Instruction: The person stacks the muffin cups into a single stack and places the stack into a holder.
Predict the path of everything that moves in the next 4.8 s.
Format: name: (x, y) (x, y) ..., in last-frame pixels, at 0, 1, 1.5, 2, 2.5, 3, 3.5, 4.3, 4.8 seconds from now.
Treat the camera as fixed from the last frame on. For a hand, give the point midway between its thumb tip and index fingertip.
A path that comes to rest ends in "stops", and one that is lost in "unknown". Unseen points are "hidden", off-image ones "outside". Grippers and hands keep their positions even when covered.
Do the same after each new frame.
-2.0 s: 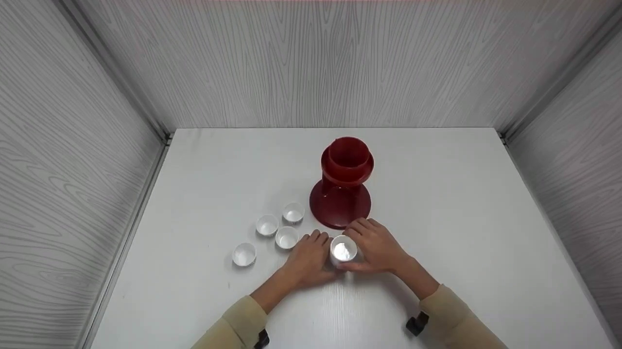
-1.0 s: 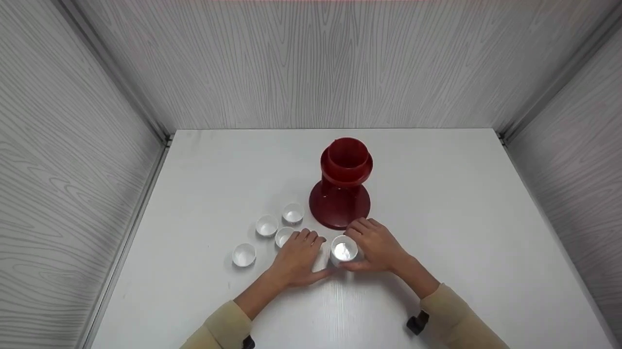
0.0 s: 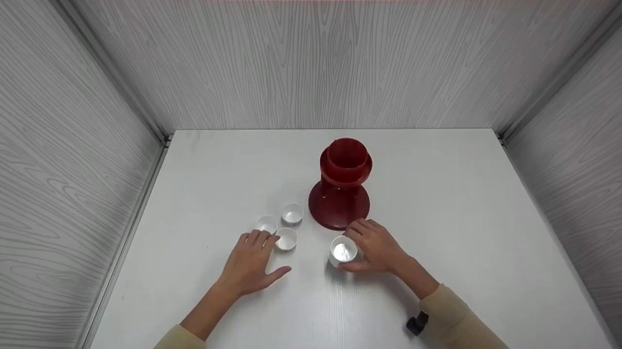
white muffin cup: (243, 256) (243, 256) (243, 256) (243, 255) (244, 255) (245, 253) (256, 249) (284, 246) (301, 245)
left hand: (280, 248) (240, 245) (238, 248) (240, 251) (239, 252) (240, 250) (251, 247) (279, 243) (296, 241)

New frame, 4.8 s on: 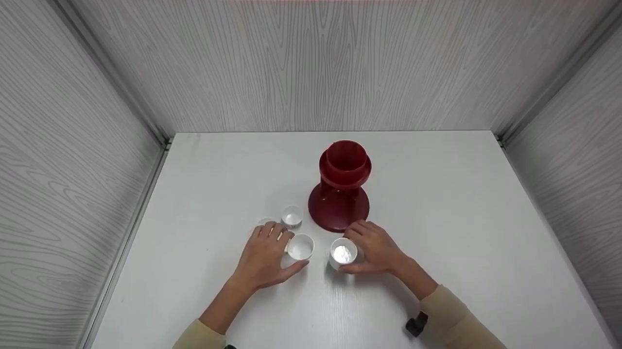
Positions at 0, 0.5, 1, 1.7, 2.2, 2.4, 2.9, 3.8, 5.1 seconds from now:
white muffin cup: (300, 247) (313, 242) (328, 244) (342, 249) stops
left hand: (296, 243) (308, 237) (322, 241) (338, 244) (338, 245) (338, 244) (338, 246) (336, 247) (292, 247)

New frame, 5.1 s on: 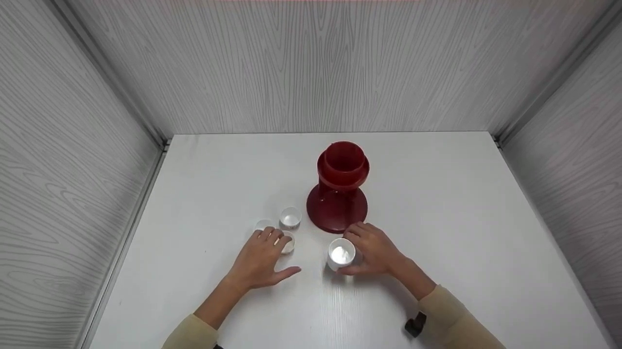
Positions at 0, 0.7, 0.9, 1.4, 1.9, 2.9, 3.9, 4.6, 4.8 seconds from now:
white muffin cup: (288, 243) (288, 243) (288, 243) (288, 243) (283, 242) (287, 246) (289, 245) (305, 247) (310, 247)
left hand: (291, 248) (279, 240) (279, 238) (281, 236) (280, 236) (283, 239) (287, 239) (303, 241) (307, 242)

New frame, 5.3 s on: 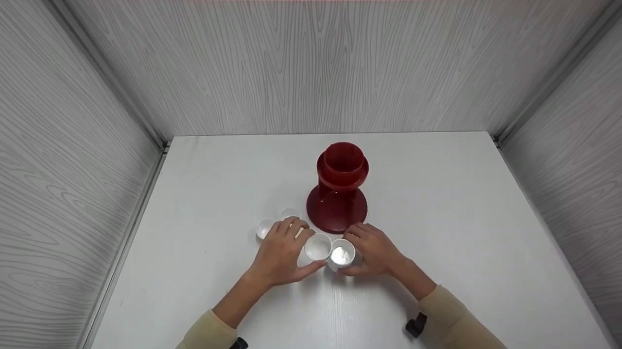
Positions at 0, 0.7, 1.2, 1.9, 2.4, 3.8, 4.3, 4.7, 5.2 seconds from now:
white muffin cup: (318, 247) (340, 249) stops
left hand: (316, 243) (337, 244) (338, 245) (339, 245) (340, 246) (321, 247) (307, 243) (293, 239) (281, 234)

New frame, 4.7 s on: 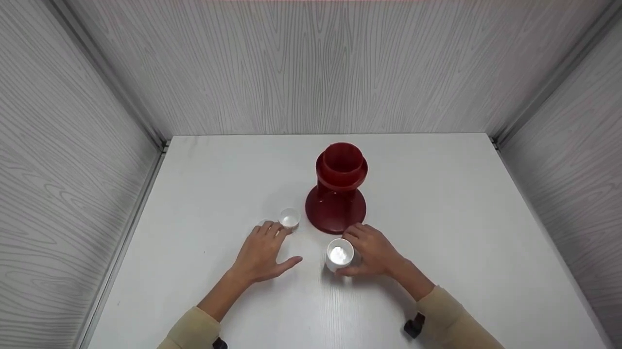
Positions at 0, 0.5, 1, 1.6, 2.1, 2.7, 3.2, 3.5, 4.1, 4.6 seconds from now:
white muffin cup: (265, 230) (265, 230) (265, 230) (265, 230) (267, 230) (267, 232) (268, 234) (268, 235) (270, 237) (275, 238)
left hand: (292, 239) (280, 235) (270, 229) (265, 224) (265, 224) (266, 226) (264, 230) (264, 231) (266, 233) (272, 235)

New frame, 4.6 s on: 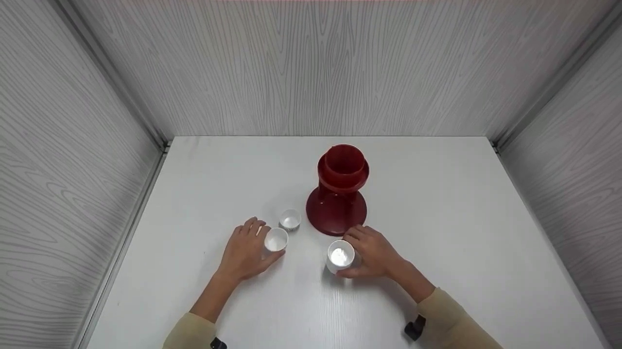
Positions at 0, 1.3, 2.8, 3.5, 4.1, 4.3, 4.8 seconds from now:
white muffin cup: (276, 239) (305, 244) (334, 248) (339, 250) stops
left hand: (272, 236) (303, 239) (331, 243) (335, 245) stops

